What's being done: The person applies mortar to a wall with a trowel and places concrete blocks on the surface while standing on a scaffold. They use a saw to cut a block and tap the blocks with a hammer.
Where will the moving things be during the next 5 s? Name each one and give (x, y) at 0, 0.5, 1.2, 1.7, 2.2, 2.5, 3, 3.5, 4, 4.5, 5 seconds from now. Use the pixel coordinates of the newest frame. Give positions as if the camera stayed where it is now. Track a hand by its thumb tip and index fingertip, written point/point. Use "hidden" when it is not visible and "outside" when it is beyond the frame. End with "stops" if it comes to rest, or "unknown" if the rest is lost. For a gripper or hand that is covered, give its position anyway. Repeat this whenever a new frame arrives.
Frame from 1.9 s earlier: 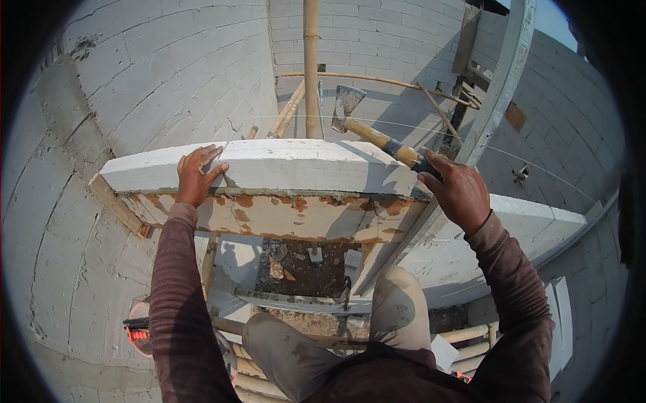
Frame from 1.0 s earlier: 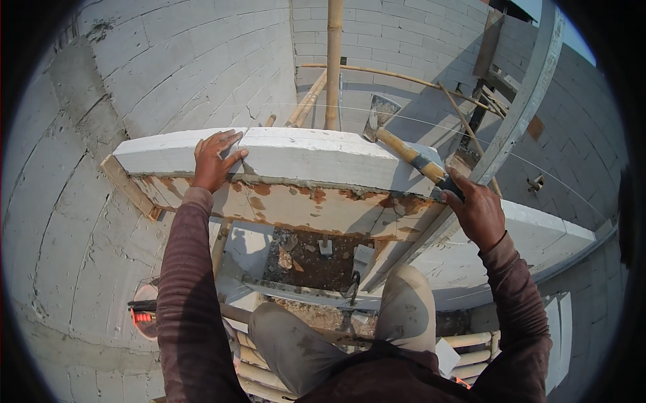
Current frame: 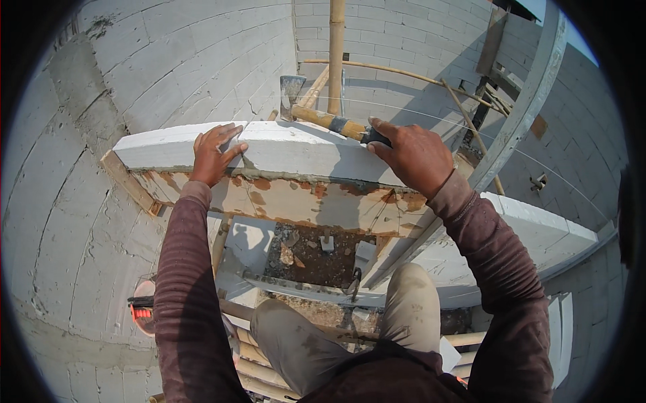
hatchet with wooden handle: (321, 119) (390, 124) (463, 122) (452, 139) (452, 151) (443, 155) (445, 173) (433, 182) (437, 195) (449, 178) (460, 162)
left hand: (244, 147)/(241, 128) (247, 140)/(238, 120) (237, 145)/(234, 124) (233, 143)/(230, 123) (238, 143)/(233, 123) (234, 147)/(229, 127) (231, 149)/(222, 165) (248, 168)/(227, 129) (241, 177)/(252, 141) (232, 182)/(245, 144) (232, 180)/(241, 147)
right hand: (376, 147)/(378, 125) (439, 171)/(446, 151) (493, 177)/(503, 156) (484, 199)/(495, 176) (483, 205)/(494, 185) (479, 205)/(489, 185) (482, 230)/(487, 207) (460, 244)/(467, 223) (448, 254)/(463, 236) (484, 221)/(483, 234) (473, 188)/(480, 201)

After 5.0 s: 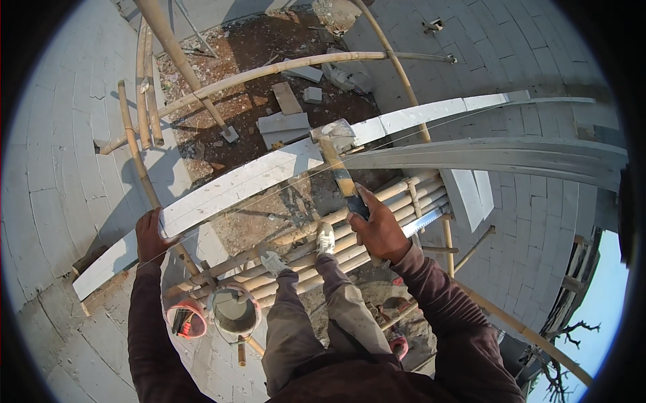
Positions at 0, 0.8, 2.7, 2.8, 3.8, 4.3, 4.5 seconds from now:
hatchet with wooden handle: (339, 169) (343, 165) (333, 149) (331, 151) (247, 185) (217, 200) (194, 204)
left hand: (176, 235)/(158, 208) (179, 233)/(162, 206) (182, 238)/(165, 207) (182, 237)/(165, 206) (170, 228)/(154, 206) (130, 249)/(138, 245) (133, 248)/(139, 246)
right hand: (349, 220)/(359, 196) (349, 182)/(355, 182) (354, 203)/(361, 175) (352, 205)/(359, 177) (298, 233)/(288, 203) (278, 240)/(264, 213) (254, 240)/(240, 212)

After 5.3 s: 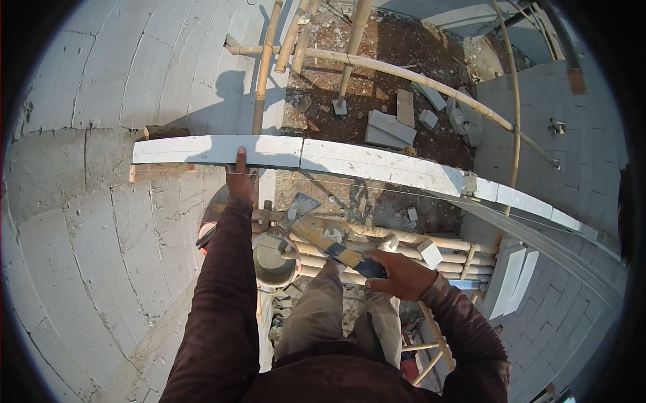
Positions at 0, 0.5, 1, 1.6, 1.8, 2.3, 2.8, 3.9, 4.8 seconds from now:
hatchet with wooden handle: (321, 240) (336, 114) (314, 129) (304, 128) (301, 125) (303, 130) (306, 126) (351, 136) (352, 129)
right hand: (368, 284)/(367, 259) (404, 164)/(405, 144) (339, 126)/(347, 124) (331, 126)/(338, 121) (330, 127)/(336, 122) (332, 131)/(335, 123) (339, 130)/(346, 122) (384, 139)/(390, 131) (387, 134)/(390, 126)

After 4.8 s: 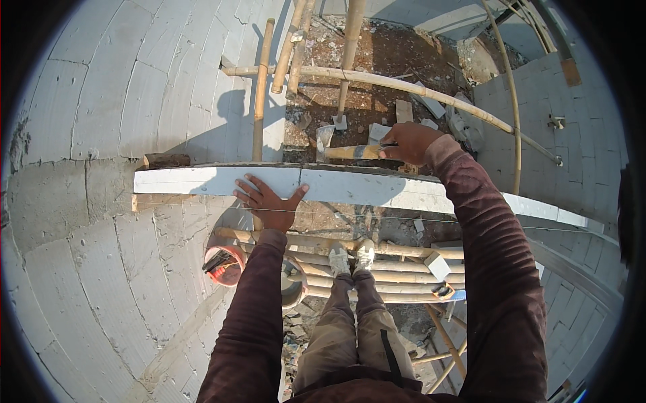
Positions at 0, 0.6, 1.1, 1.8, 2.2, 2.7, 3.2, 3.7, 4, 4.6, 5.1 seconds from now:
hatchet with wooden handle: (347, 152) (341, 159) (420, 164) (391, 262) (405, 271) (404, 285) (419, 275) (423, 264) (429, 244) (424, 261) (421, 267)
right hand: (382, 155)/(386, 145) (378, 163)/(381, 150) (439, 262)/(448, 237) (402, 293)/(410, 285) (412, 309)/(421, 302) (406, 313)/(414, 309) (417, 287)/(407, 295) (428, 259)/(420, 262) (430, 247)/(421, 253) (430, 262)/(418, 266) (424, 271)/(414, 271)

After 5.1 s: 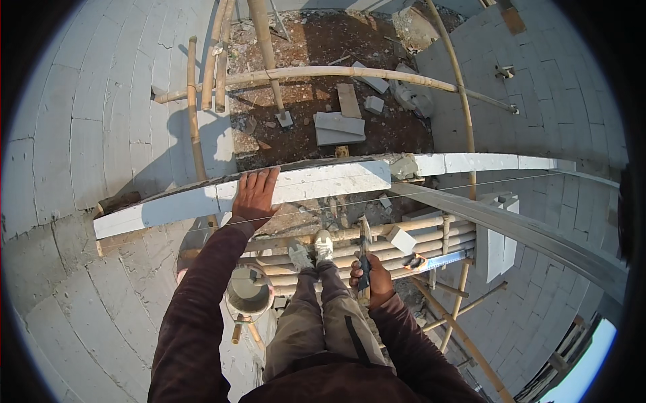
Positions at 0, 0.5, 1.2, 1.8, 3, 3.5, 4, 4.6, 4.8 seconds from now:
hatchet with wooden handle: (363, 250) (364, 250) (364, 261) (374, 333) (404, 296) hidden hidden (285, 339) (289, 354)
left hand: (277, 206)/(274, 168) (280, 204)/(274, 166) (275, 203)/(269, 162) (256, 295)/(256, 300) (423, 304)/(415, 296) (295, 303)/(289, 306) (351, 272)/(339, 262) (293, 352)/(291, 353) (295, 367)/(293, 369)
right hand: (367, 253)/(356, 255) (368, 255)/(357, 257) (366, 267)/(358, 273) (368, 346)/(368, 348) (434, 297)/(436, 285) (397, 359)/(394, 364) (414, 346)/(413, 348) (464, 258)/(463, 263) (446, 258)/(443, 259)

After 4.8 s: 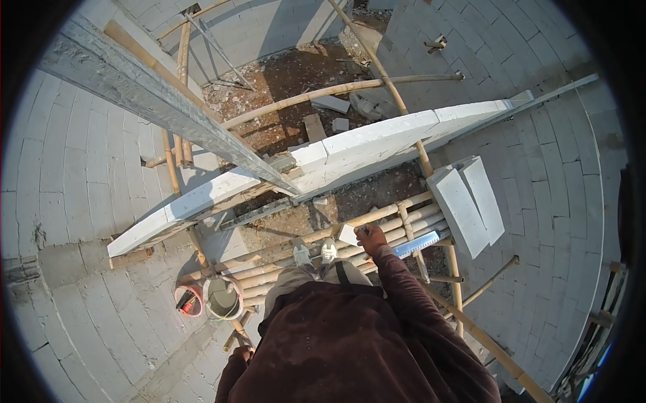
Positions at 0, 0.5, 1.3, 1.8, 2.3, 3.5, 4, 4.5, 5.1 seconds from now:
hatchet with wooden handle: (240, 339) (258, 273) (251, 274) (249, 252) (298, 236) (297, 266) (306, 279) (283, 280) (284, 277)
left hand: (247, 351)/(246, 353) (261, 285)/(258, 289) (252, 281)/(251, 283) (248, 261)/(249, 260) (296, 246)/(285, 249) (309, 266)/(308, 273) (314, 281)/(313, 285) (291, 278)/(289, 283) (302, 268)/(297, 276)
right hand: (353, 230)/(358, 233) (401, 258)/(407, 261) (382, 284)/(383, 290) (407, 289)/(387, 282) (432, 245)/(433, 254) (336, 233)/(341, 234) (425, 242)/(433, 222) (419, 239)/(424, 234) (415, 236)/(429, 215)

